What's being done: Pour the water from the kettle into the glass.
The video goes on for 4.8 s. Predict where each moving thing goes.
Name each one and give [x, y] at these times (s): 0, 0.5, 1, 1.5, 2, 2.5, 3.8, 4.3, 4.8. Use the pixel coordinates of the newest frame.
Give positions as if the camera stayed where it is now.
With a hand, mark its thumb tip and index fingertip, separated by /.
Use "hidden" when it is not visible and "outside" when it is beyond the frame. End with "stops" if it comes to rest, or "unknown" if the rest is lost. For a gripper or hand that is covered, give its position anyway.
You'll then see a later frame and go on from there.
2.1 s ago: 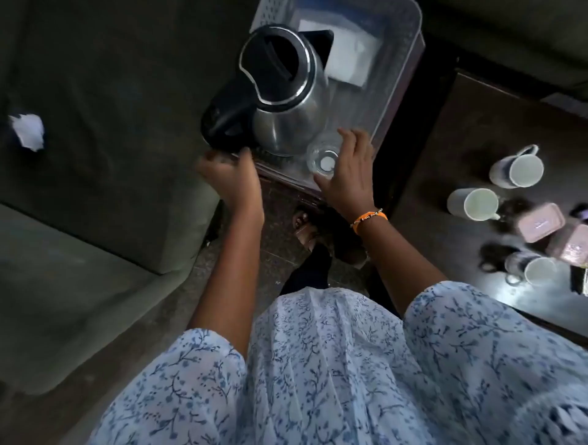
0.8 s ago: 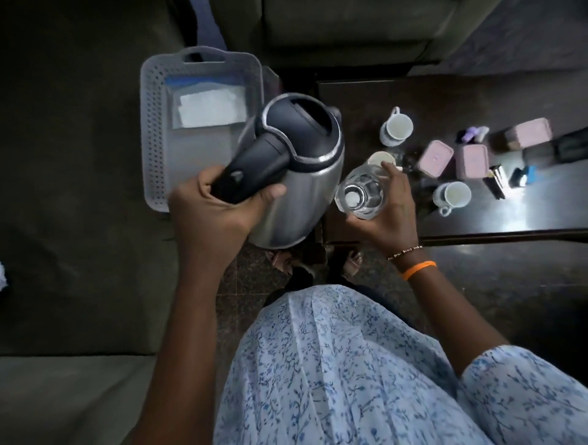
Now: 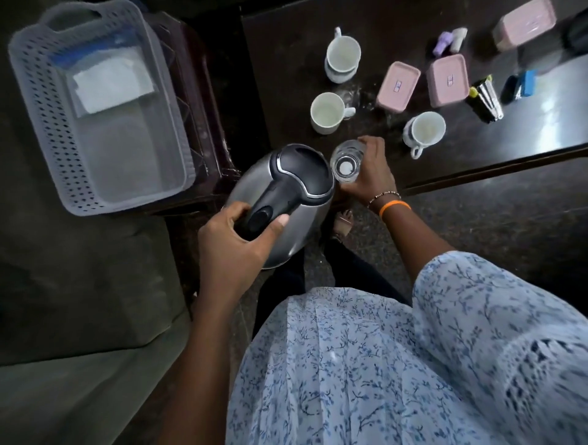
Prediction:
steel electric kettle with black lid and handle: [285, 204] [312, 202] [327, 203] [334, 206] [338, 205] [335, 205] [330, 204] stops
left hand: [284, 213]/[266, 223] [308, 222]/[305, 222] [327, 206]/[320, 218] [340, 199]/[329, 220] [346, 193]/[335, 217] [342, 191]/[331, 214] [341, 176]/[317, 199] [338, 165]/[316, 190] [341, 167]/[316, 190]
right hand: [338, 181]/[359, 141] [339, 178]/[355, 140] [356, 185]/[366, 141] stops

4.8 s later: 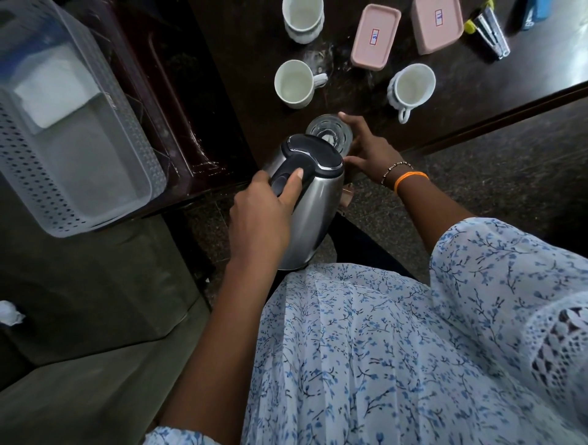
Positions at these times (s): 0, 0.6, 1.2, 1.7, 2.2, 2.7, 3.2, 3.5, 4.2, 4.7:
left hand: [299, 164]/[281, 189] [307, 164]/[285, 185] [309, 162]/[286, 183] [306, 154]/[285, 180] [306, 153]/[285, 177] [307, 149]/[284, 174] [309, 146]/[290, 173] [312, 146]/[293, 177] [311, 153]/[291, 184] [311, 153]/[290, 185]

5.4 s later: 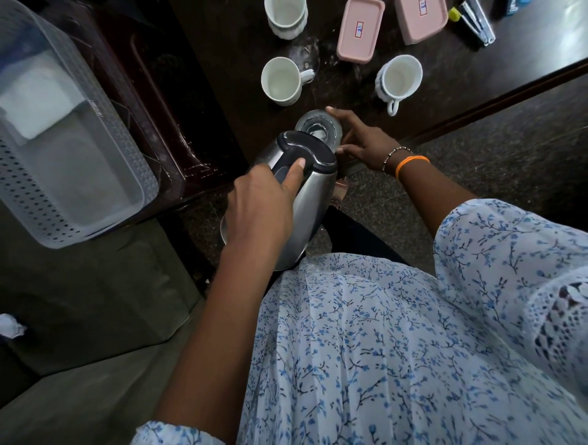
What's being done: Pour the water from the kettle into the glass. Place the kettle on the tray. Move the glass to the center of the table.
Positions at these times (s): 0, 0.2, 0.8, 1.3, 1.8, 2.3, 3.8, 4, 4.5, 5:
steel electric kettle with black lid and handle: [290, 196] [291, 197] [289, 195] [289, 197] [278, 185] [194, 198] [41, 160] [42, 158] [55, 174] [55, 174]
clear drinking glass: [319, 128] [319, 128] [320, 129] [319, 130] [321, 133] [289, 145] stops
left hand: [302, 153]/[282, 179] [301, 153]/[280, 177] [296, 149]/[276, 171] [289, 165]/[276, 201] [245, 176]/[242, 217] [42, 287]/[93, 314] outside outside [80, 247]/[72, 249] [267, 163]/[271, 156]
right hand: [337, 152]/[328, 109] [337, 152]/[327, 109] [337, 151]/[328, 108] [338, 151]/[327, 109] [337, 151]/[328, 108] [261, 145]/[254, 135] [130, 152]/[135, 137] [133, 148]/[137, 132] [150, 160]/[152, 157] [312, 172]/[296, 115]

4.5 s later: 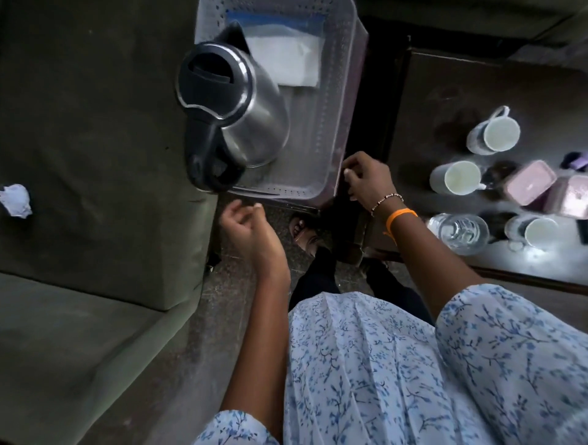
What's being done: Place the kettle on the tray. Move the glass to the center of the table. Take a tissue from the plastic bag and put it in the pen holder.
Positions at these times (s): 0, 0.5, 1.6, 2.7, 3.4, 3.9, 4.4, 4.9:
clear drinking glass: [458, 232] [458, 232] outside [575, 143] stops
clear zip bag with blue seal: [280, 51] [280, 51] [280, 51] [280, 51] [280, 51] [280, 44] [398, 120] outside
left hand: [255, 205]/[241, 200] [443, 237]/[453, 236] [555, 175]/[570, 172] [507, 160]/[530, 155] [294, 141]/[302, 131] [307, 138]/[314, 132] [390, 146]/[390, 134] outside
right hand: [347, 172]/[344, 169] [447, 259]/[463, 211] [583, 161]/outside [528, 147]/[527, 131] [301, 108]/[299, 104] [324, 43]/[313, 40] [451, 142]/[448, 133] outside

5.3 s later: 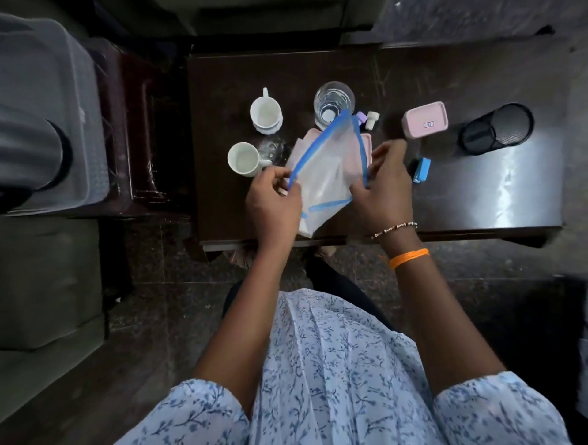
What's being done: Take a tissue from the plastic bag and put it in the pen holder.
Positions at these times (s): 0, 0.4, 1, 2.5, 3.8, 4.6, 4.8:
clear zip bag with blue seal: [327, 170] [339, 162] [351, 191] [378, 186] [371, 198] [348, 165] [343, 168]
white tissue: hidden hidden hidden hidden hidden [375, 169] [405, 157]
left hand: [295, 180]/[292, 175] [317, 177]/[318, 175] [322, 168]/[323, 164] [344, 183]/[344, 177] [342, 187]/[342, 180] [325, 183]/[327, 164] [322, 174]/[333, 155]
right hand: [357, 179]/[369, 156] [320, 195]/[312, 183] [317, 185]/[323, 167] [356, 182]/[355, 171] [354, 189]/[350, 185] [393, 172]/[377, 152] [404, 161]/[416, 135]

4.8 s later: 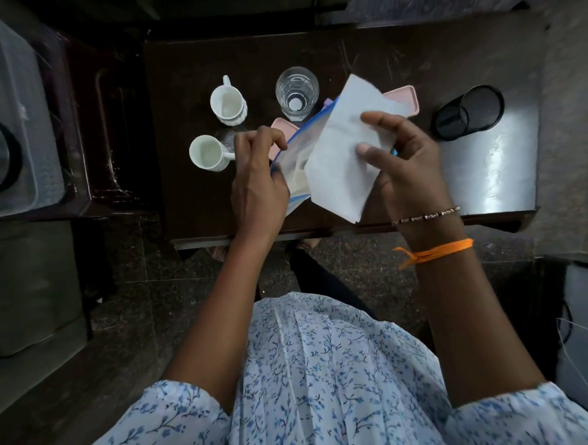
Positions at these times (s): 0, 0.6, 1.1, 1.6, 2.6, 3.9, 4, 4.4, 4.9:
clear zip bag with blue seal: [299, 161] [308, 139] [334, 140] [339, 121] [421, 114] [413, 143] [409, 139] [425, 149] [398, 164]
white tissue: [349, 149] [339, 159] [360, 161] [377, 98] [523, 82] [482, 102] [492, 99] stops
left hand: [273, 169]/[283, 149] [312, 157]/[314, 150] [346, 157]/[344, 146] [359, 111]/[340, 113] [417, 132]/[430, 116] [407, 161]/[421, 155] [405, 155]/[419, 147] [436, 138]/[419, 84] [358, 168]/[379, 118]
right hand: [353, 153]/[361, 124] [333, 169]/[339, 135] [350, 150]/[351, 144] [377, 115]/[397, 101] [506, 96]/[521, 80] [491, 115]/[493, 102] [460, 150]/[464, 121] [420, 188]/[422, 168] [410, 194]/[451, 154]

